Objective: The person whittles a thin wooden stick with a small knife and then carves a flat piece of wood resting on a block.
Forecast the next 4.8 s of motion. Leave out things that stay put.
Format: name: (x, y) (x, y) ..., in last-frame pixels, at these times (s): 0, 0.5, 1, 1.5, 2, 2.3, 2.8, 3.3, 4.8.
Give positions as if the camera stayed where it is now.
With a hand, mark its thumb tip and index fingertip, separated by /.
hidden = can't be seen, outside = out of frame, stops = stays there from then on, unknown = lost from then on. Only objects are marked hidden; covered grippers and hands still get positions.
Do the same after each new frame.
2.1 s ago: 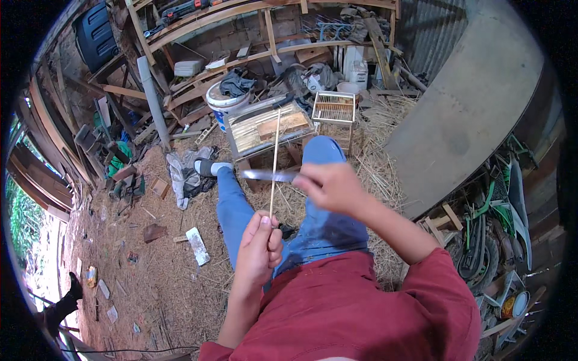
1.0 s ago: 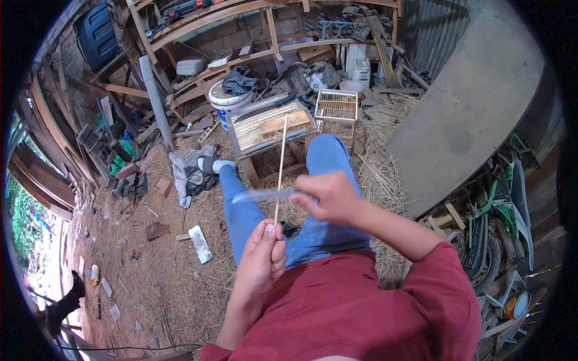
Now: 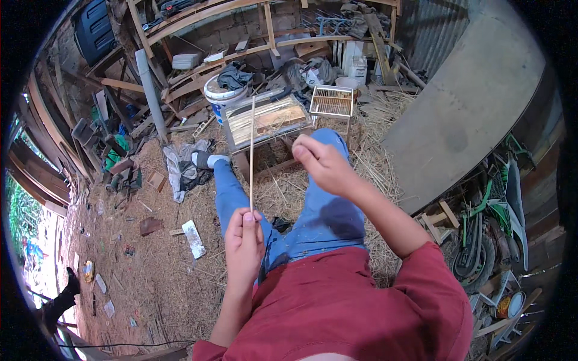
thin wooden stick: (252, 176) (268, 169) (270, 172) (268, 176) (269, 176) (270, 178) (263, 177) (269, 177) (204, 199)
small knife: (289, 142) (283, 124) (285, 139) (271, 172) (283, 138) (284, 129) (266, 180) (294, 114) (294, 159)
left hand: (249, 211)/(259, 218) (256, 211)/(268, 221) (258, 211)/(268, 224) (254, 211)/(263, 226) (255, 212)/(263, 228) (257, 212)/(264, 228) (251, 211)/(258, 227) (256, 212)/(262, 228) (236, 197)/(239, 190)
right hand: (297, 148)/(299, 155) (296, 139)/(298, 146) (299, 149)/(302, 155) (284, 177)/(292, 179) (294, 152)/(299, 158) (292, 152)/(295, 156) (280, 180)/(283, 180) (299, 136)/(297, 139) (283, 189)/(285, 189)

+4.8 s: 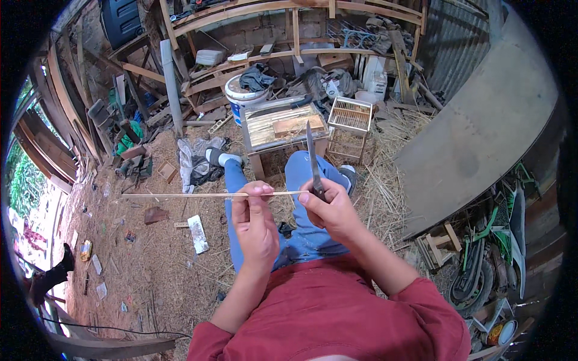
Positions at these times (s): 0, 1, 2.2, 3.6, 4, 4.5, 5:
thin wooden stick: (221, 195) (293, 194) (300, 181) (293, 180) (286, 175) (282, 169) (287, 175)
small knife: (314, 167) (347, 136) (322, 161) (312, 160) (310, 157) (282, 184) (277, 188)
left hand: (255, 197)/(258, 191) (272, 211)/(273, 208) (289, 215)/(290, 220) (280, 212)/(284, 223) (279, 209)/(286, 218) (275, 200)/(282, 210) (274, 209)/(280, 219)
right hand: (300, 195)/(302, 195) (340, 155)/(341, 160) (320, 175)/(330, 177) (316, 159)/(325, 162) (317, 162)/(322, 168) (295, 191)/(309, 189) (295, 184)/(309, 183)

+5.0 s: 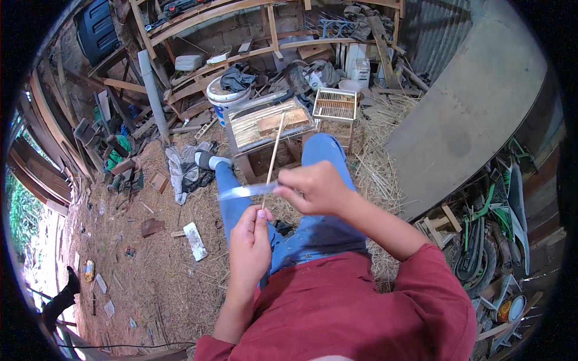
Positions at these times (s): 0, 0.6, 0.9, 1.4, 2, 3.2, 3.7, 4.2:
small knife: (262, 189) (261, 176) (290, 137) (278, 148) (269, 161) (295, 125) (283, 124) (289, 131)
left hand: (261, 211)/(269, 220) (256, 213)/(262, 223) (257, 212)/(267, 218) (261, 214)/(270, 218) (261, 220)/(267, 224) (257, 215)/(266, 220) (267, 201)/(273, 203) (268, 196)/(271, 200)
right hand: (280, 182)/(294, 180) (281, 177)/(290, 175) (296, 143)/(300, 147) (289, 156)/(293, 159) (286, 158)/(290, 163) (305, 137)/(304, 150) (276, 141)/(276, 150) (280, 157)/(285, 165)

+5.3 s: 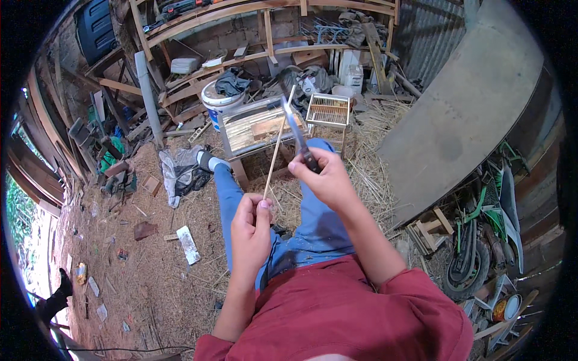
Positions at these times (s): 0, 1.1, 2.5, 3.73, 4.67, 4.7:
thin wooden stick: (273, 162) (276, 172) (281, 175) (277, 170) (282, 173) (283, 173)
small knife: (299, 140) (282, 147) (293, 146) (268, 180) (294, 141) (294, 138)
left hand: (265, 200)/(270, 203) (259, 215)/(265, 218) (265, 216)/(267, 218) (262, 213)/(263, 212) stops
right hand: (289, 167)/(291, 168) (298, 158)/(302, 165) (301, 161)/(303, 167) (290, 181)/(292, 182) stops

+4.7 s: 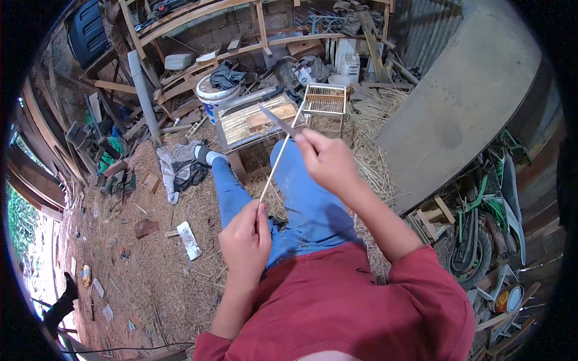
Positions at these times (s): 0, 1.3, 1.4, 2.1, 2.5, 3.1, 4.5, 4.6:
thin wooden stick: (276, 164) (271, 165) (273, 166) (269, 165) (271, 170) (276, 166) (191, 151) (187, 149)
small knife: (286, 128) (267, 168) (287, 128) (265, 175) (287, 133) (281, 130) (312, 131) (308, 134)
left hand: (258, 207)/(259, 205) (255, 206)/(257, 204) (255, 207)/(258, 204) (254, 209)/(256, 205) (254, 208)/(256, 205) (259, 206)/(259, 202) (223, 179)/(222, 171) (222, 177)/(221, 170)
right hand: (285, 168)/(286, 170) (284, 172)/(289, 176) (294, 152)/(297, 158) (294, 167)/(292, 165) (293, 159)/(295, 164) (289, 158)/(294, 164) (306, 149)/(307, 155) (302, 154)/(303, 160)

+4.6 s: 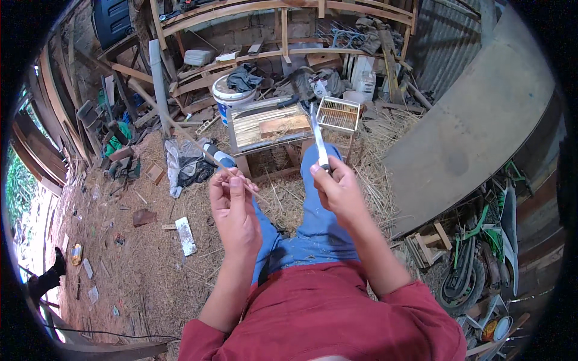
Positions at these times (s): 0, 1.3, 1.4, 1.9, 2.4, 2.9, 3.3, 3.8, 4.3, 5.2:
thin wooden stick: (201, 146) (272, 174) (282, 176) (274, 153) (285, 153) (280, 156) (280, 165) (278, 170) (275, 173) (278, 179)
small knife: (321, 147) (338, 141) (338, 138) (330, 171) (278, 182) (277, 174) (292, 145) (293, 150) (273, 193) (277, 180)
left hand: (232, 179)/(232, 171) (206, 180)/(183, 166) (238, 189)/(233, 176) (260, 193)/(260, 196) (271, 192)/(279, 202) (270, 192)/(279, 204) (269, 199)/(277, 213) (266, 205)/(272, 218) (266, 204)/(274, 215) (268, 212)/(274, 224)
right hand: (313, 166)/(313, 172) (324, 164)/(323, 168) (326, 161)/(325, 166) (320, 172)/(323, 174) (295, 189)/(304, 184) (293, 180)/(305, 177) (299, 164)/(310, 164) (310, 151)/(318, 152) (287, 195)/(297, 193) (295, 178)/(307, 178)

